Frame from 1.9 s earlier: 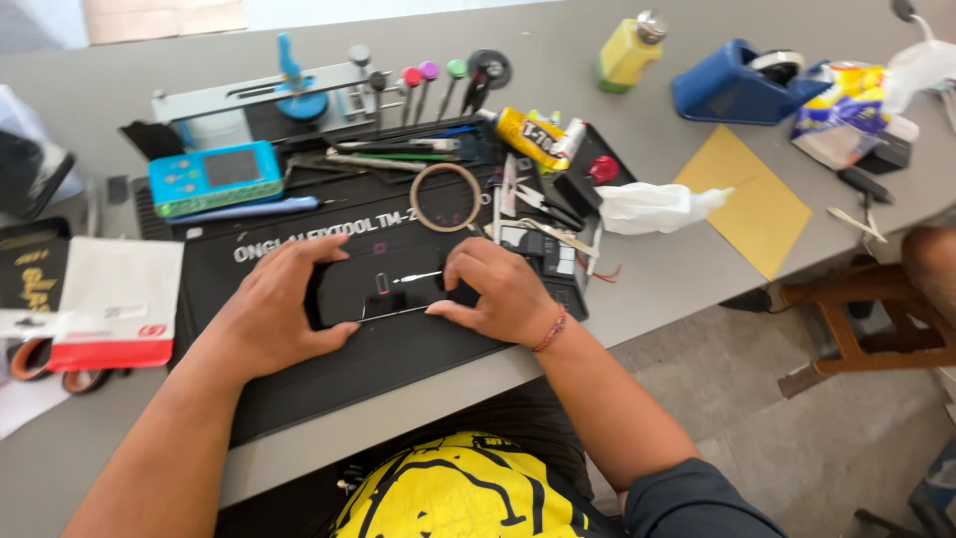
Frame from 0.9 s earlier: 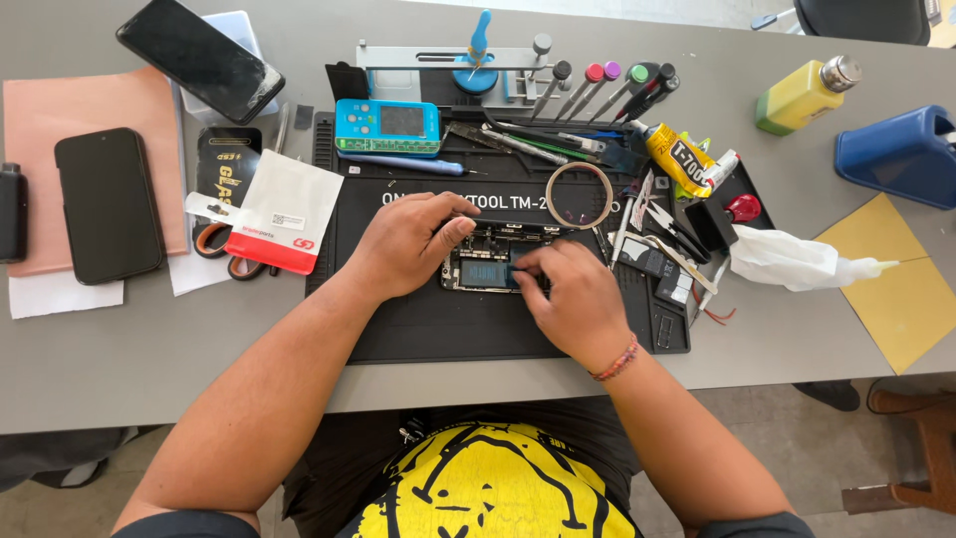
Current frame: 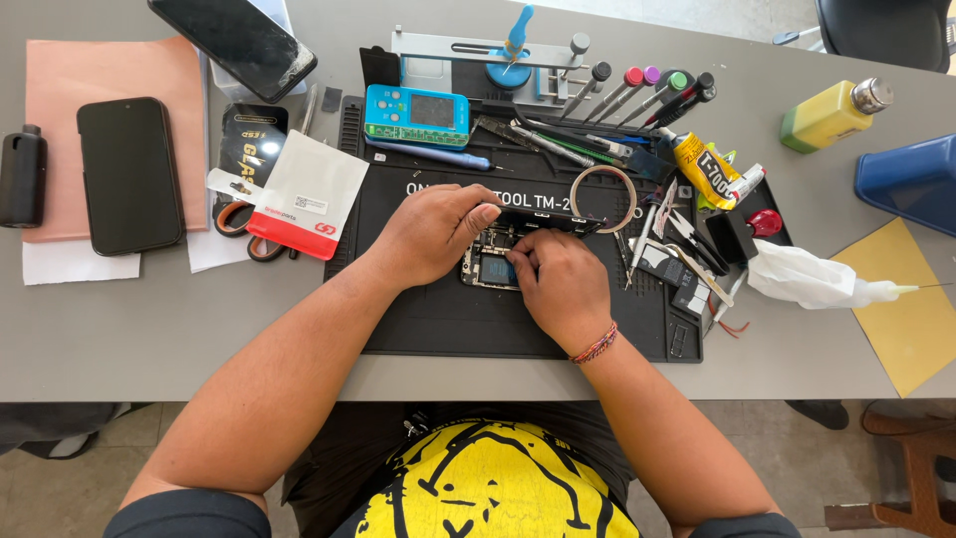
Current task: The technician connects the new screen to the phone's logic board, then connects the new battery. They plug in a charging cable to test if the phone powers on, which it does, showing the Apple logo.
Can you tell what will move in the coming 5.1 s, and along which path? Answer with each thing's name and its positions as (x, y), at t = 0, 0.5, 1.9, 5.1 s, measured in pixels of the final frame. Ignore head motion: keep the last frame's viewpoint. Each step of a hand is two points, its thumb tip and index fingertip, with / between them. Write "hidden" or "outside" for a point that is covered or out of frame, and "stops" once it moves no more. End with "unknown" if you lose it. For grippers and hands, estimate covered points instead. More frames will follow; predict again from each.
right hand: (516, 263)/(523, 262) (519, 260)/(525, 258) (548, 296)/(525, 285) outside

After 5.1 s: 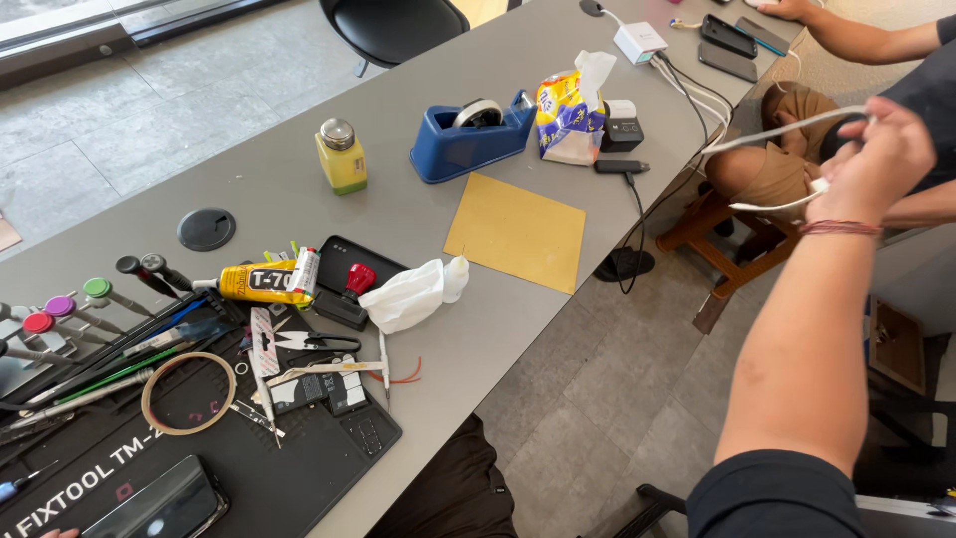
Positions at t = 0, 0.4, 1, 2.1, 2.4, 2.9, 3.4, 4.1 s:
black smartphone with loose screen: hidden (147, 519) (140, 530) outside (155, 518) outside (235, 515) (242, 503)
white charging cable: (822, 123) (850, 107) (831, 84) (469, 291) (498, 288) (454, 313) (461, 310) (457, 329)
right hand: (871, 141)/(867, 114) outside/(906, 58) outside/(895, 8) (403, 379)/(414, 380) (413, 406)/(401, 397) (348, 463)/(382, 433) (348, 454)/(351, 442) (351, 472)/(356, 462)

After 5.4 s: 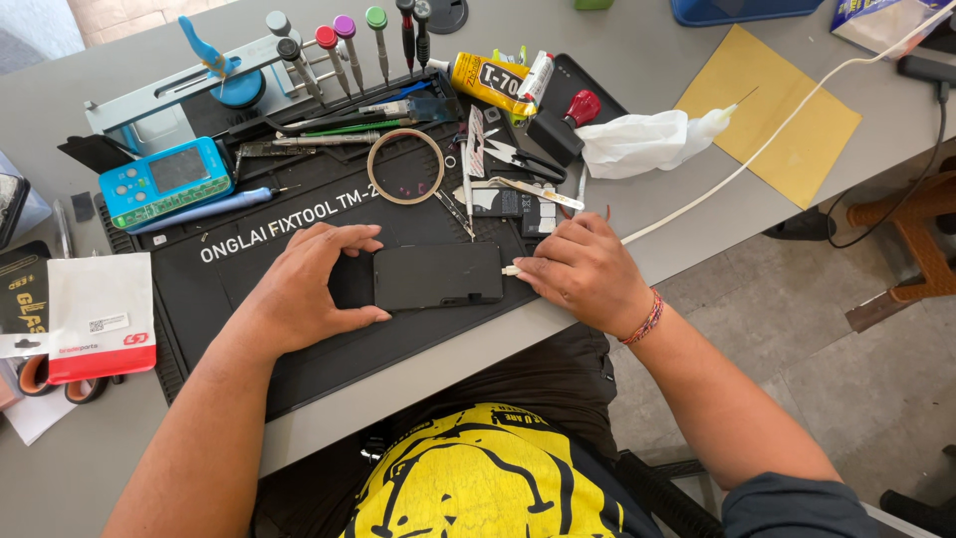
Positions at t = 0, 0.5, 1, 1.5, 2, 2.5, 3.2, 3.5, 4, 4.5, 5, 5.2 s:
thin brown tape roll: (406, 166) (406, 166) (406, 166) (406, 166) (406, 166) (406, 166) (413, 157) (382, 119) (374, 130) stops
left hand: (379, 325)/(378, 237) (388, 328)/(375, 229) (387, 333)/(369, 237) (392, 344)/(373, 234) (388, 346)/(375, 239) (385, 345)/(372, 241) (384, 345)/(372, 242) (383, 344)/(370, 237) (384, 343)/(376, 242) (392, 341)/(374, 240) stops
right hand: (519, 279)/(525, 274) (508, 276)/(518, 269) (541, 273)/(535, 258) (539, 252)/(529, 241) (536, 222)/(526, 213) (470, 216)/(463, 195) (444, 192)/(452, 189) (416, 163)/(422, 159) (518, 182)/(513, 179) (660, 190)/(650, 207) (669, 190)/(663, 232) (664, 187)/(660, 232)

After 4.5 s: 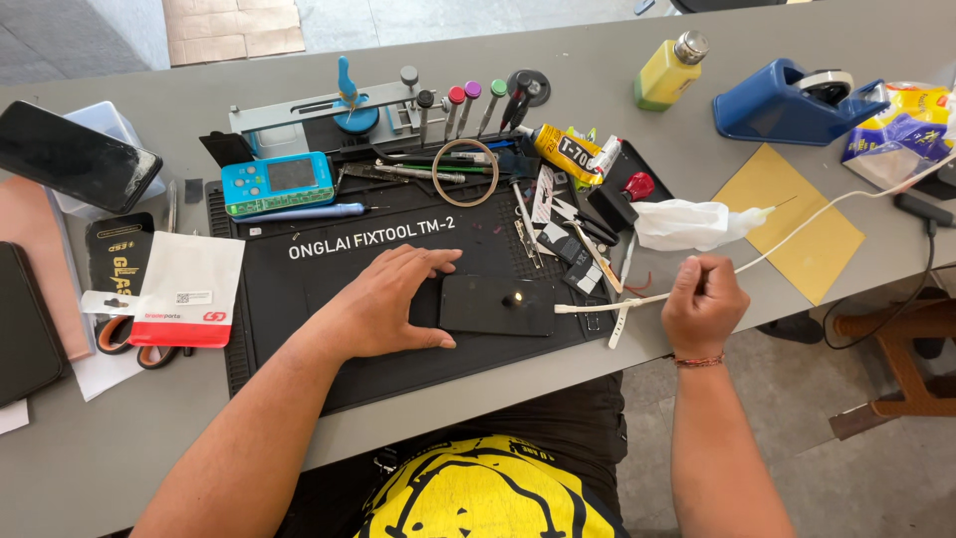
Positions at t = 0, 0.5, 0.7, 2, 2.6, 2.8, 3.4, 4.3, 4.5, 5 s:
left hand: (455, 360)/(454, 267) (455, 358)/(455, 264) (456, 358)/(455, 265) (456, 358)/(458, 265) (452, 357)/(458, 267) (451, 354)/(459, 268) (449, 349)/(465, 271) (438, 343)/(447, 258) (438, 359)/(442, 277) (465, 363)/(466, 271)
right hand: (701, 266)/(689, 280) (708, 268)/(697, 304) (705, 265)/(696, 303) (704, 264)/(695, 301) (703, 263)/(697, 302) (703, 263)/(696, 299) (695, 265)/(699, 305) (701, 266)/(701, 303) (755, 277)/(752, 265) (724, 279)/(731, 264)

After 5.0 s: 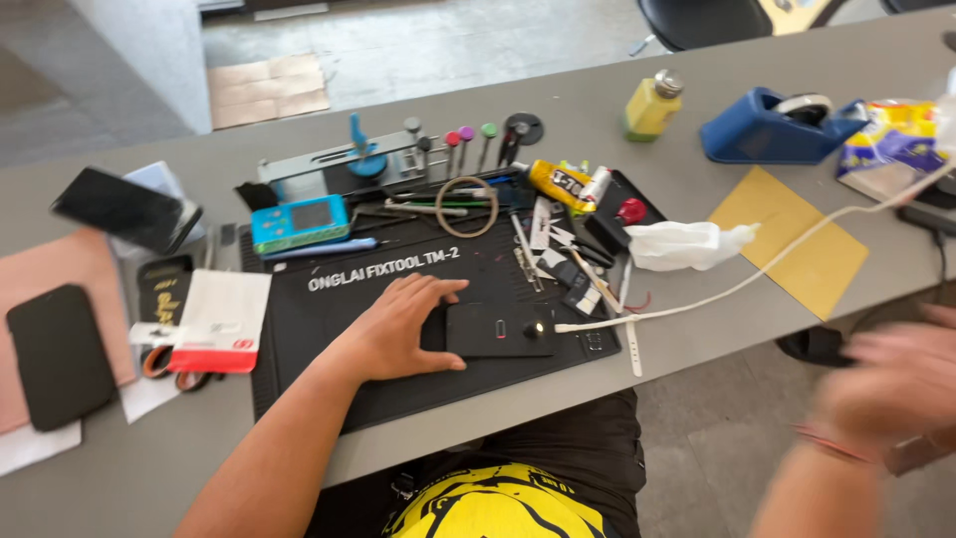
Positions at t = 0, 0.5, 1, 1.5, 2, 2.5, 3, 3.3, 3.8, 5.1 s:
left hand: (465, 381)/(464, 295) (460, 381)/(457, 300) (458, 380)/(457, 300) (456, 380)/(455, 301) (458, 379)/(455, 300) (458, 378)/(458, 300) (444, 321)/(436, 277) (448, 331)/(429, 262) (445, 327)/(434, 306) (441, 332)/(430, 282)
right hand: (718, 296)/(724, 281) (688, 305)/(686, 293) (682, 303)/(689, 306) (669, 305)/(683, 335) (670, 305)/(683, 336) (672, 303)/(685, 333) (672, 316)/(677, 339) (666, 315)/(673, 340) stops

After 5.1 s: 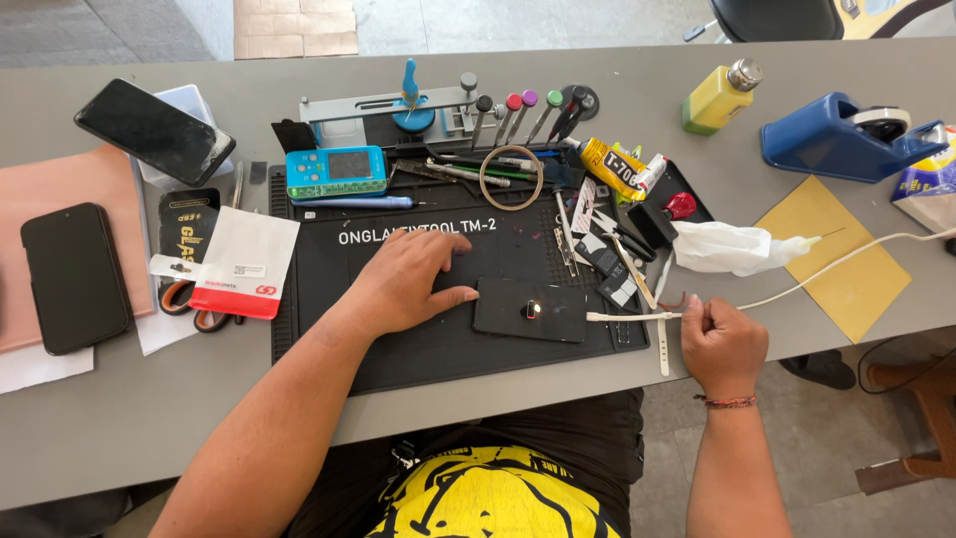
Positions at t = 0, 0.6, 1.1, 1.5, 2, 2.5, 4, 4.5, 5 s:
left hand: (472, 302)/(467, 250) (462, 266)/(467, 243) (462, 266)/(468, 249) (461, 265)/(467, 251) (463, 275)/(468, 256) (497, 356)/(521, 280) (511, 298)/(512, 244) stops
right hand: (698, 309)/(707, 344) (696, 310)/(707, 344) (700, 309)/(709, 342) (697, 310)/(708, 344) (697, 309)/(710, 345) (693, 310)/(703, 341) (579, 370)/(585, 355) (530, 368)/(529, 342) (529, 371)/(526, 334)

